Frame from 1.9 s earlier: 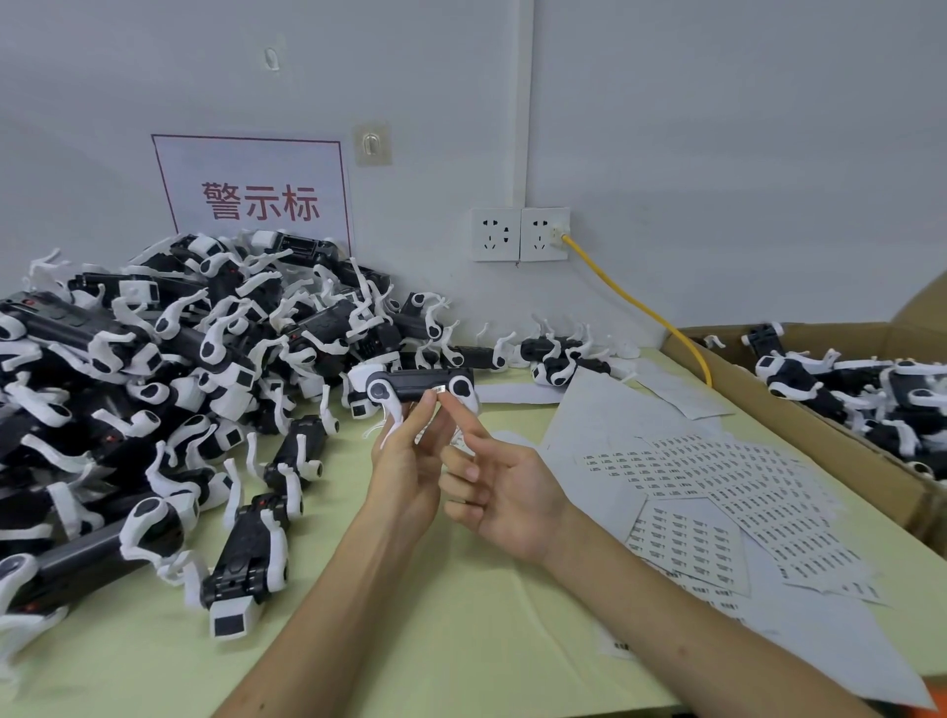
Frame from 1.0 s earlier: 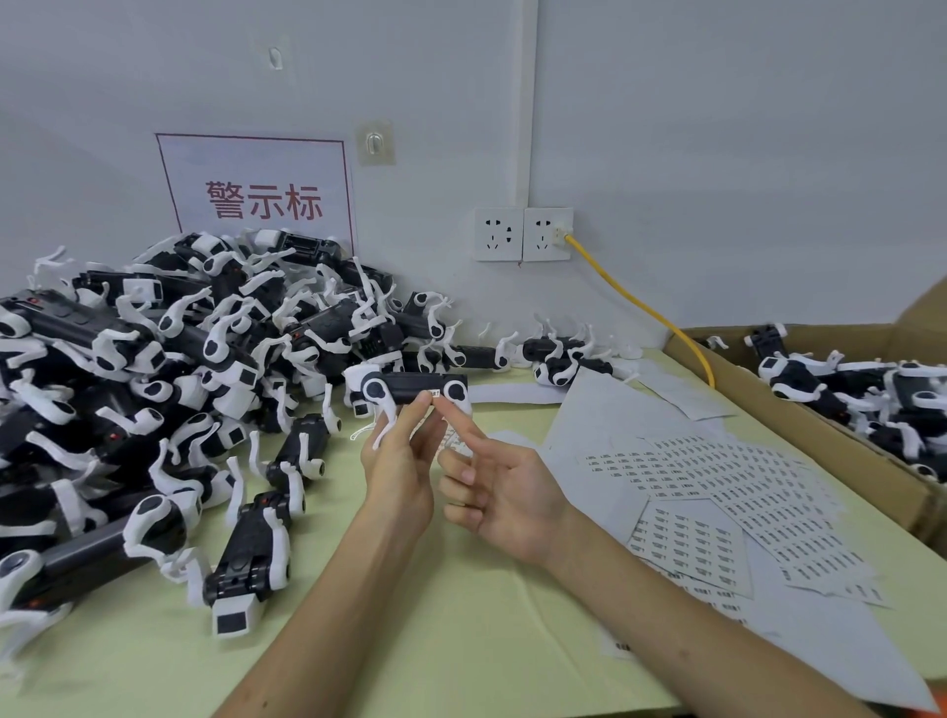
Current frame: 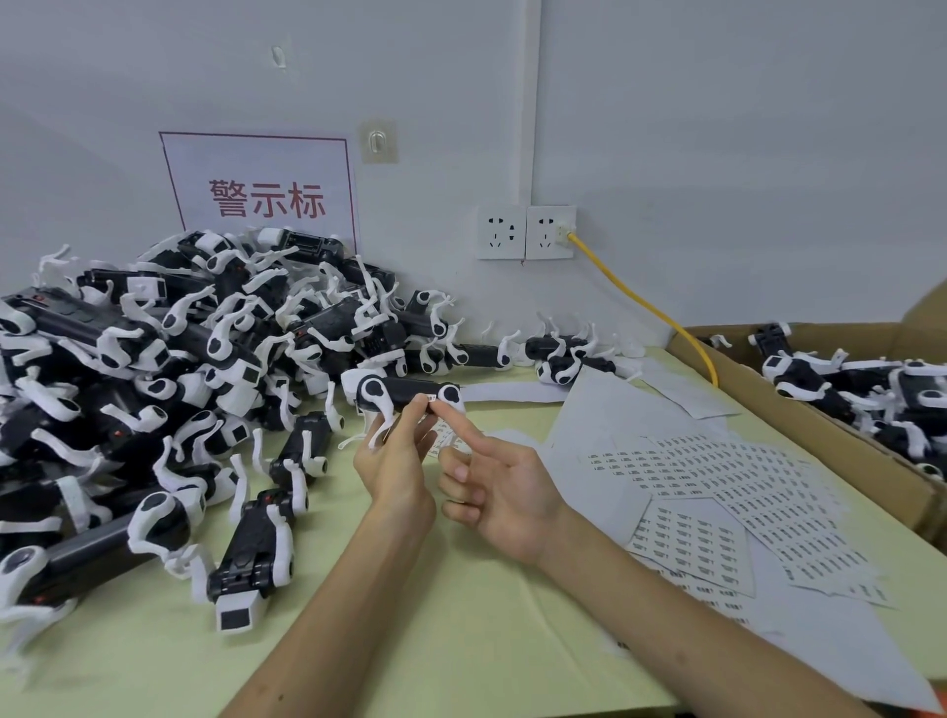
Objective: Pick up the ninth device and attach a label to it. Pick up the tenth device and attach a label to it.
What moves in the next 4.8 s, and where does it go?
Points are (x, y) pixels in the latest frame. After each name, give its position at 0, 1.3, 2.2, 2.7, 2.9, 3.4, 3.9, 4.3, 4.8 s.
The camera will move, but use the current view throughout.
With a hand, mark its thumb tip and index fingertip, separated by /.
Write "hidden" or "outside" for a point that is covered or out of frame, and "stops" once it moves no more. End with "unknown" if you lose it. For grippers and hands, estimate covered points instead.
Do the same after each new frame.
black and white robot dog toy: (407, 392) (434, 379) (437, 379) (444, 379) (441, 385) (498, 390) (913, 369) stops
left hand: (425, 401)/(408, 407) (459, 391)/(461, 396) (456, 397)/(459, 404) (467, 396)/(468, 403) (459, 402)/(463, 410) (476, 440)/(494, 429) (464, 425)/(480, 421) (331, 391)/(377, 405) (324, 435)/(347, 427)
right hand: (451, 432)/(426, 402) (474, 393)/(465, 384) (470, 402)/(468, 389) (476, 400)/(473, 393) (469, 411)/(474, 390) (527, 384)/(515, 405) (702, 364)/(670, 348) (600, 367)/(578, 368) (566, 376)/(546, 383)

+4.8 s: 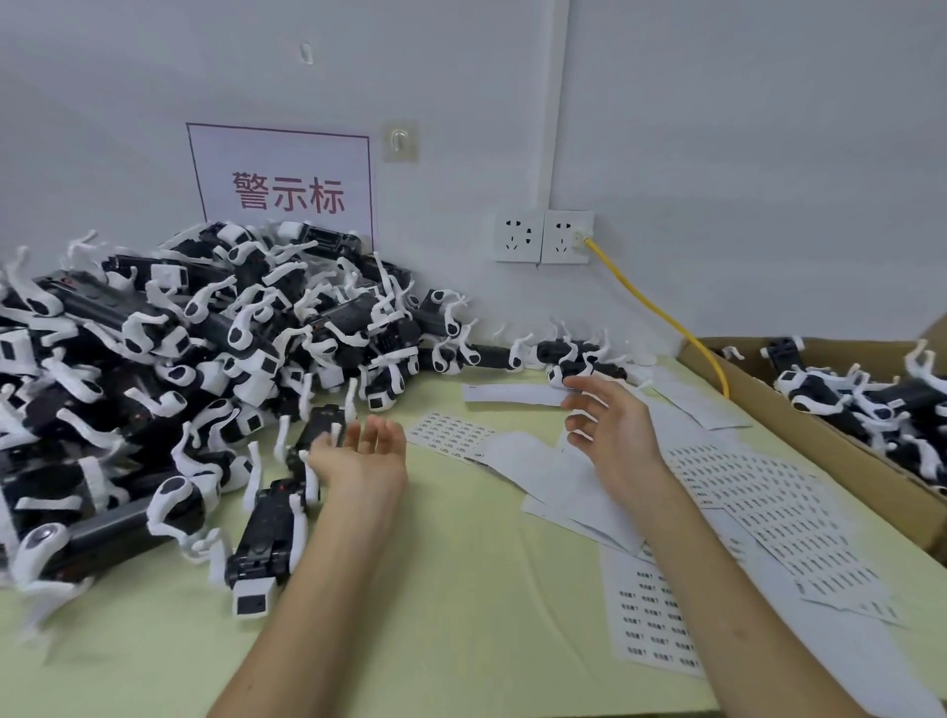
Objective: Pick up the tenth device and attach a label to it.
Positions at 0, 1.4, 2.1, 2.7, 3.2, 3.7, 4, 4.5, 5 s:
black and white robot dog toy: (317, 438) (504, 392) (519, 412) (511, 402) (420, 390) (428, 387) (433, 387) stops
blank white backing sheet: (559, 484) (559, 484) (559, 484) (559, 484) (547, 474) (555, 447) (560, 461) (552, 442) (552, 442)
printed label sheet: (675, 476) (675, 476) (675, 476) (675, 476) (675, 476) (675, 476) (675, 476) (675, 476) (629, 494)
left hand: (338, 429)/(362, 421) (514, 457)/(541, 437) (519, 421)/(526, 414) (503, 415)/(521, 414) (406, 379)/(439, 388) (415, 369)/(447, 386) (418, 371)/(460, 389) (420, 374)/(458, 384) (426, 373)/(453, 388)
right hand: (581, 380)/(561, 386) (517, 415)/(535, 373) (516, 399)/(524, 406) (531, 398)/(518, 395) (526, 451)/(545, 422) (575, 423)/(574, 400) (572, 425)/(571, 419) (614, 456)/(605, 414) (579, 445)/(577, 448)

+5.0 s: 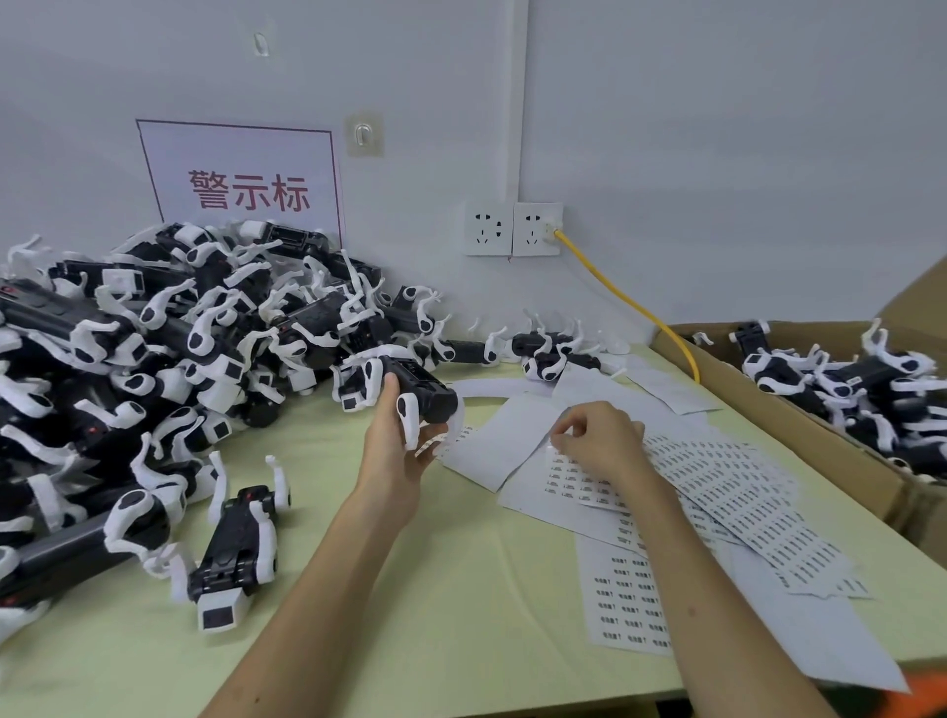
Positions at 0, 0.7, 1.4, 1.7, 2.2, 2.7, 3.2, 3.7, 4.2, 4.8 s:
black and white robot dog toy: (410, 386) (485, 412) (472, 403) (453, 396) (465, 403) (466, 405) (469, 408) (472, 408) (453, 409) (448, 413)
printed label sheet: (595, 483) (608, 458) (580, 483) (576, 483) (565, 474) (553, 475) (554, 478) (543, 476) (526, 452) (512, 445)
left hand: (396, 371)/(425, 385) (469, 386)/(507, 405) (460, 383)/(498, 388) (440, 378)/(480, 390) (451, 383)/(490, 389) (455, 387)/(496, 396) (457, 393)/(496, 409) (460, 391)/(499, 411) (459, 394)/(489, 406) (456, 387)/(472, 412)
right hand: (554, 436)/(551, 439) (616, 391)/(607, 366) (519, 425)/(510, 414) (502, 422)/(502, 401) (507, 407)/(493, 405) (499, 420)/(495, 405) (508, 415)/(499, 415) (512, 413)/(496, 419) (501, 409)/(494, 403) (508, 412)/(491, 403)

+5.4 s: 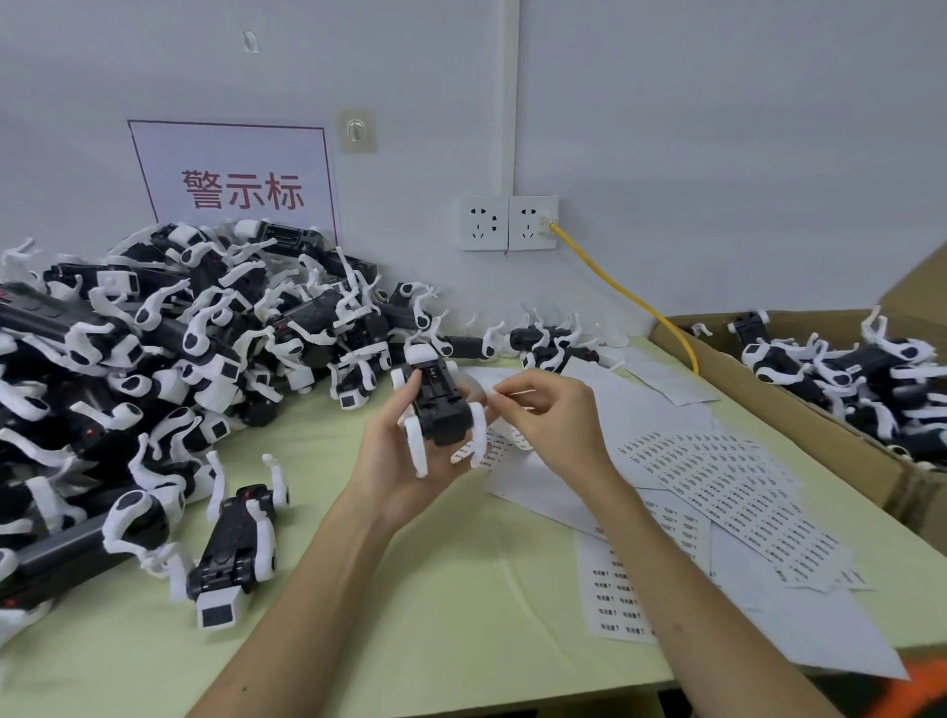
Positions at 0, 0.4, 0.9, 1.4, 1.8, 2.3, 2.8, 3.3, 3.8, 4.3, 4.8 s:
black and white robot dog toy: (438, 398) (459, 406) (465, 410) (464, 410) (462, 409) (391, 389) (420, 402) (416, 392) (448, 402) (471, 416) (465, 409)
printed label sheet: (503, 437) (506, 435) (514, 440) (506, 440) (509, 432) (484, 438) stops
left hand: (442, 368)/(472, 393) (459, 393)/(496, 402) (470, 401)/(504, 410) (470, 404)/(500, 413) (465, 400)/(493, 408) (388, 366)/(420, 370) (424, 377)/(462, 378) (410, 367)/(464, 375) (457, 388)/(494, 386) (486, 412)/(503, 388) (481, 401)/(490, 386)
right hand: (493, 397)/(495, 396) (506, 400)/(504, 402) (517, 404)/(507, 409) (511, 405)/(506, 413) (523, 400)/(514, 406) (510, 375)/(511, 392) (495, 389)/(501, 402) (509, 377)/(501, 404) (500, 387)/(494, 395) (504, 392)/(495, 399) (511, 390)/(511, 397)

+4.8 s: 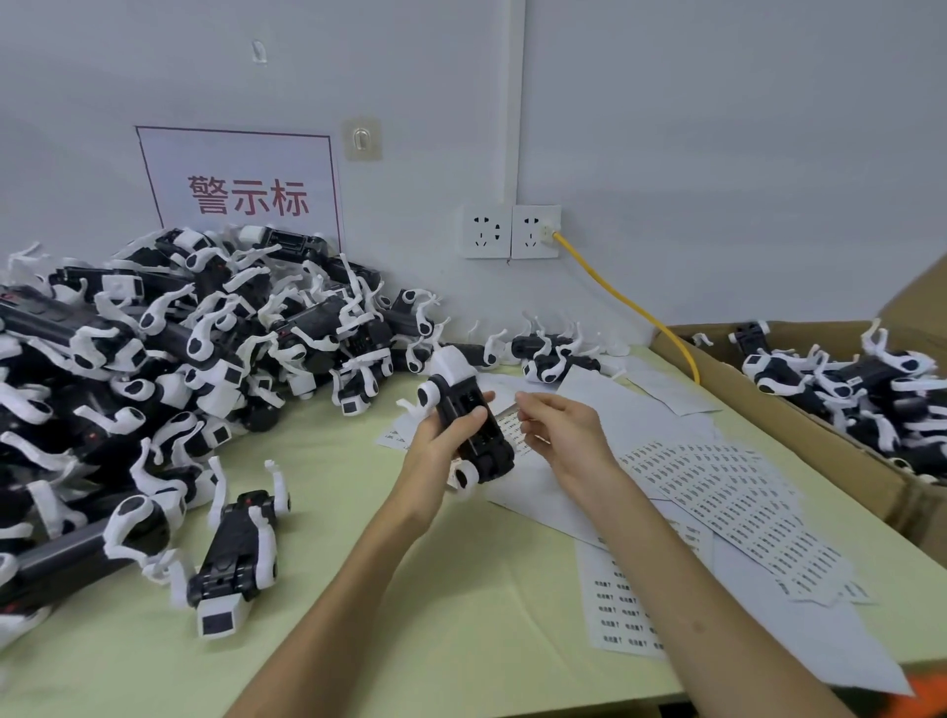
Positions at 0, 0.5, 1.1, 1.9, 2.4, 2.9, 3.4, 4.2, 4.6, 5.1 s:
black and white robot dog toy: (468, 417) (418, 394) (413, 379) (411, 380) (408, 380) (407, 381) (405, 382) stops
left hand: (485, 409)/(493, 394) (409, 388)/(441, 379) (433, 384)/(463, 392) (433, 385)/(452, 400) (435, 386)/(449, 405) (434, 388)/(442, 402) (433, 391)/(440, 399) (430, 391)/(431, 402) (427, 395)/(419, 397) (431, 397)/(420, 396)
right hand: (514, 398)/(514, 405) (499, 395)/(473, 383) (456, 418)/(428, 387) (453, 414)/(422, 389) (449, 420)/(420, 391) (449, 423)/(420, 394) stops

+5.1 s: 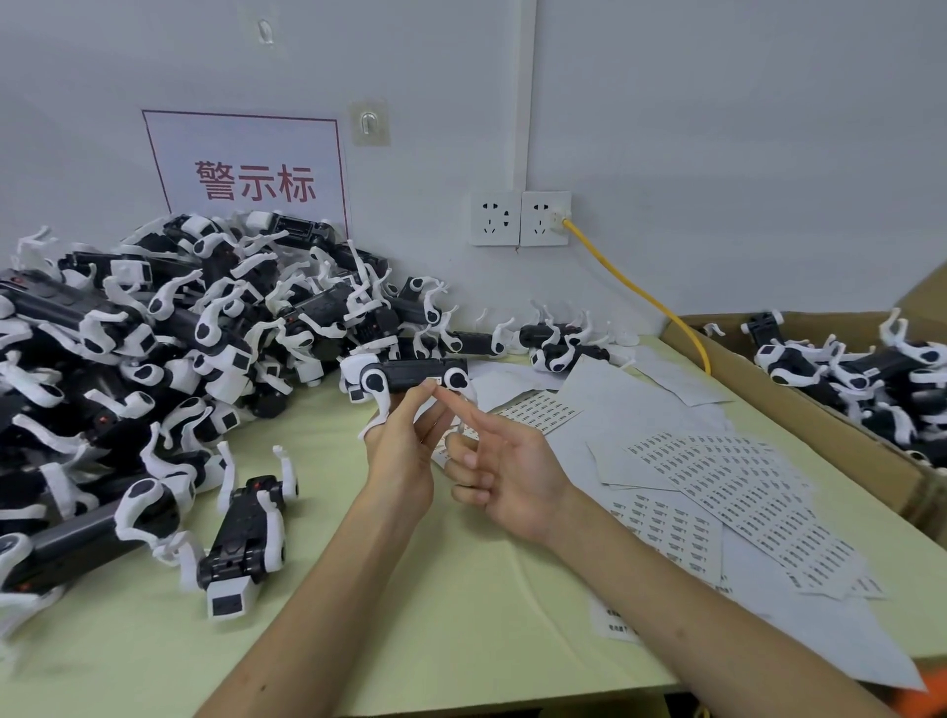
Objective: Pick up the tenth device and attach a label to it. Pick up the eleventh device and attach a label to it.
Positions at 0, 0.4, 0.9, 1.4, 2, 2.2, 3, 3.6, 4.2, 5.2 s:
black and white robot dog toy: (411, 376) (408, 377) (400, 375) (438, 370) (652, 297) outside hidden hidden hidden hidden
black and white robot dog toy: (321, 305) (321, 305) (321, 305) (321, 305) (321, 305) (321, 305) (321, 305) (324, 318) (345, 345) (499, 328)
left hand: (439, 384)/(428, 383) (431, 385)/(422, 390) (424, 375)/(427, 384) (458, 388)/(460, 387) (468, 427)/(489, 426) (468, 422)/(489, 421) (476, 459)/(483, 442) (469, 447)/(467, 426) (479, 454)/(480, 440) (449, 388)/(477, 397)
right hand: (459, 409)/(425, 388) (466, 409)/(426, 392) (491, 397)/(447, 393) (465, 399)/(465, 373) (699, 334)/(642, 335) (790, 360)/(737, 337) (403, 371)/(428, 303) (333, 350)/(338, 281) (388, 321)/(372, 290) (495, 261)/(488, 263)

